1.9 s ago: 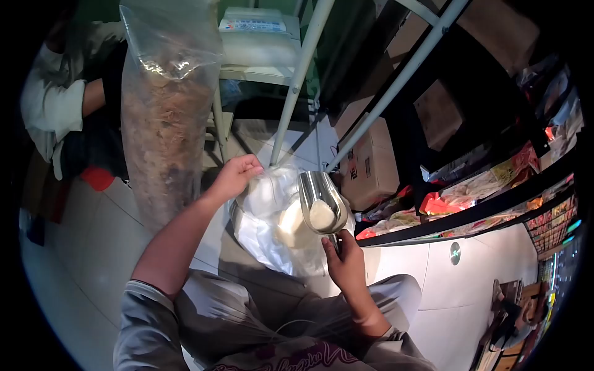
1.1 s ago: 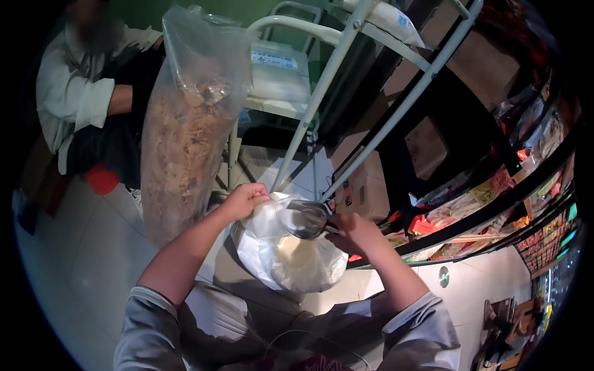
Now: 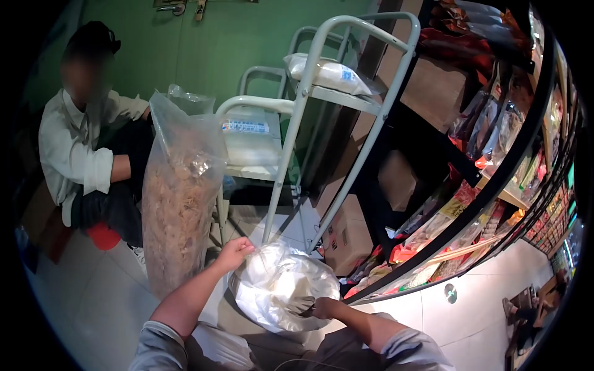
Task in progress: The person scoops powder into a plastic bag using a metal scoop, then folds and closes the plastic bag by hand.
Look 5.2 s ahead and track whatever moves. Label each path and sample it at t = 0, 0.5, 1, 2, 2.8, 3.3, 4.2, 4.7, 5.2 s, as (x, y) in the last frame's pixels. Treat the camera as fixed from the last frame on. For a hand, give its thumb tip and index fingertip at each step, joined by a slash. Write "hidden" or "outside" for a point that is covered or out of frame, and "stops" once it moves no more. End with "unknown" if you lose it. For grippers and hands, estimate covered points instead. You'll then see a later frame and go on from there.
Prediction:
metal scoop: (302, 305) (294, 280) (300, 281) hidden (306, 288) stops
small clear plastic bag with label: (266, 264) (272, 264) (272, 263) (265, 267) (261, 264) (283, 291) (263, 312) (263, 310) (278, 301)
left hand: (252, 247)/(252, 248) (245, 244)/(240, 248) (248, 243)/(246, 244) (255, 246)/(255, 249) (251, 283)/(250, 255) (259, 305)/(270, 282) (261, 308)/(257, 301) (263, 302)/(258, 290) (279, 282)/(277, 279)
right hand: (310, 308)/(318, 306) (299, 289)/(300, 289) (311, 284)/(311, 283) (268, 290)/(281, 271) (257, 284)/(269, 266) (268, 313)/(275, 301) (273, 310)/(259, 317) (277, 306)/(261, 311) (294, 292)/(280, 292)

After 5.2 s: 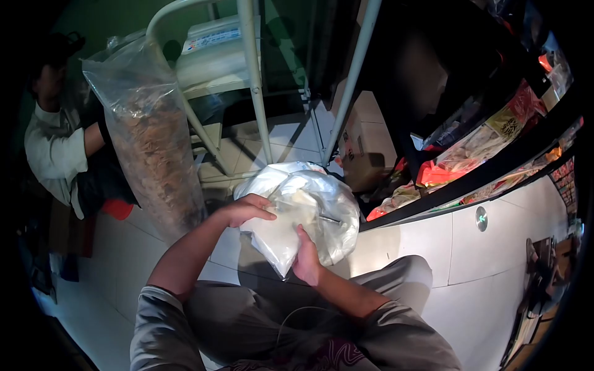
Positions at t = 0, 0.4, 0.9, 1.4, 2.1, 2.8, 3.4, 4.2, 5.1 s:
metal scoop: (318, 216) (318, 216) (318, 216) (318, 216) (318, 216) (318, 216) (318, 216) (305, 219) (304, 217)
small clear plastic bag with label: (280, 237) (283, 233) (290, 218) (292, 217) (278, 214) (276, 225) (261, 229) (243, 219) (243, 218)
left hand: (276, 215)/(277, 210) (271, 213)/(279, 204) (272, 192)/(274, 190) (281, 188)/(277, 178) (247, 188)/(254, 180) (266, 201)/(261, 185) (256, 204)/(260, 195) (233, 182)/(237, 184) (243, 185)/(247, 190)
right hand: (299, 224)/(285, 223) (306, 221)/(287, 222) (320, 213)/(293, 223) (321, 219)/(290, 227) (296, 220)/(277, 229) (268, 243)/(266, 248) (265, 248)/(272, 239) (306, 228)/(311, 211) (328, 227)/(333, 222)

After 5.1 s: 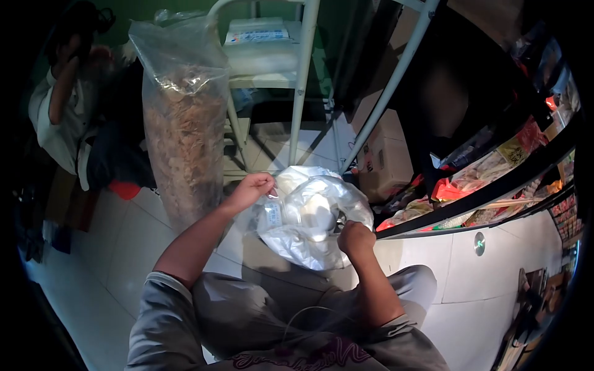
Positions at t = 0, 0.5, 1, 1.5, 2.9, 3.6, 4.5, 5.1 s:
metal scoop: (322, 219) (314, 227) (314, 230) (318, 223) (317, 237) (320, 231) (313, 227) (313, 227)
small clear plastic bag with label: (265, 212) (267, 209) (268, 208) (274, 217) (275, 221) (273, 215) (278, 213) (285, 221)
left hand: (270, 180)/(273, 185) (271, 176)/(273, 181) (268, 176)/(271, 181) (271, 188)/(272, 189) (285, 190)/(286, 194) (284, 175)/(285, 179) (274, 172)/(278, 171) (303, 224)/(300, 168)
right hand: (345, 230)/(349, 226) (326, 241)/(326, 248) (315, 241)/(320, 252) (313, 236)/(313, 240) (316, 253)/(316, 267) (319, 252)/(325, 259) (306, 223)/(305, 222) (312, 217)/(306, 215)

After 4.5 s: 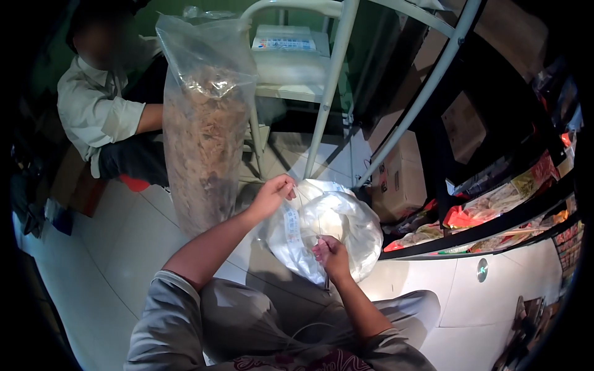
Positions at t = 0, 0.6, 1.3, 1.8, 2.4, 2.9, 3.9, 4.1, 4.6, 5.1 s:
metal scoop: (328, 237) (328, 237) (328, 237) (328, 237) (328, 237) (328, 237) (328, 237) (326, 248) (331, 249) (337, 258)
small clear plastic bag with label: (291, 225) (299, 234) (293, 230) (288, 229) (285, 231) (272, 206) (281, 224) (284, 227) (283, 227) (287, 236)
left hand: (292, 184)/(296, 184) (316, 239)/(319, 184) (302, 229)/(305, 183) (311, 231)/(313, 184) (310, 224)/(313, 182) (312, 225)/(314, 179) (303, 233)/(315, 186) (301, 235)/(316, 190) (297, 242)/(318, 201) (303, 245)/(328, 205)
right hand: (319, 238)/(317, 237) (326, 233)/(320, 230) (137, 349)/(138, 331) (136, 307)/(138, 294) (126, 321)/(120, 308) (117, 300)/(81, 296) (334, 261)/(346, 266) (323, 263)/(336, 269) (325, 272)/(336, 268) (332, 286)/(340, 285)

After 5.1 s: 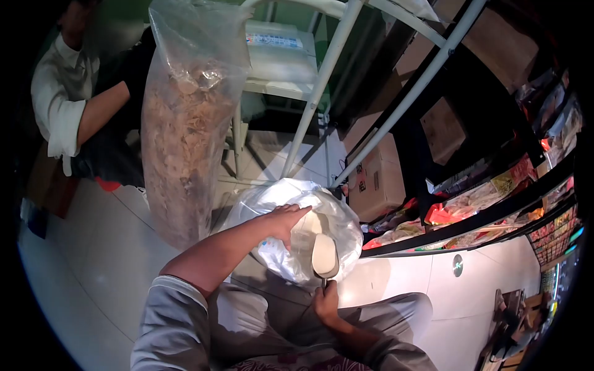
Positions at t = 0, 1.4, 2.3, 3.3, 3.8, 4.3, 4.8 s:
metal scoop: (325, 257) (323, 239) (322, 231) (328, 232) (324, 227) (320, 224) (330, 223)
small clear plastic bag with label: (269, 237) (277, 246) (280, 242) (296, 240) (299, 240) (288, 232) (297, 236)
left hand: (286, 245)/(310, 204) (296, 251)/(318, 210) (300, 249)/(315, 209) (309, 243)/(328, 202) (302, 240)/(323, 196) (301, 236)/(324, 192) (305, 233)/(322, 191)
right hand: (317, 286)/(324, 284) (353, 253)/(352, 240) (357, 239)/(352, 229) (355, 239)/(350, 229) (347, 231)/(346, 222) (344, 225)/(343, 217) (358, 224)/(353, 216)

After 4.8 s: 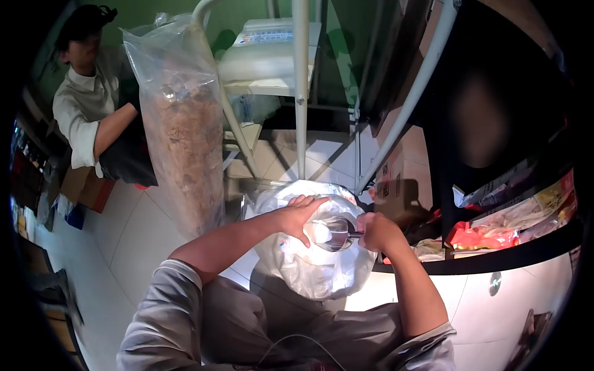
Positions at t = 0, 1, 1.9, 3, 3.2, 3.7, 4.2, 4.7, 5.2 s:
metal scoop: (332, 234) (339, 228) (334, 231) (329, 229) (331, 232) (336, 234) (344, 240) (339, 235) (331, 221)
small clear plastic bag with label: (295, 245) (296, 232) (288, 234) (278, 219) (281, 220) (286, 221) (289, 223) (286, 224) (267, 209)
left hand: (305, 242)/(328, 196) (298, 207)/(298, 203) (287, 204)/(283, 203) (246, 204)/(248, 203) (248, 201)/(248, 201) (256, 197)/(256, 198) (261, 190)/(254, 193) (239, 221)/(242, 219) (245, 215)/(248, 217)
right hand: (364, 238)/(361, 227) (365, 234)/(363, 225) (359, 231)/(358, 221) (352, 237)/(352, 222) (352, 239)/(351, 224) (359, 240)/(357, 226) (359, 239)/(363, 231) (357, 236)/(359, 225) (368, 231)/(365, 216)

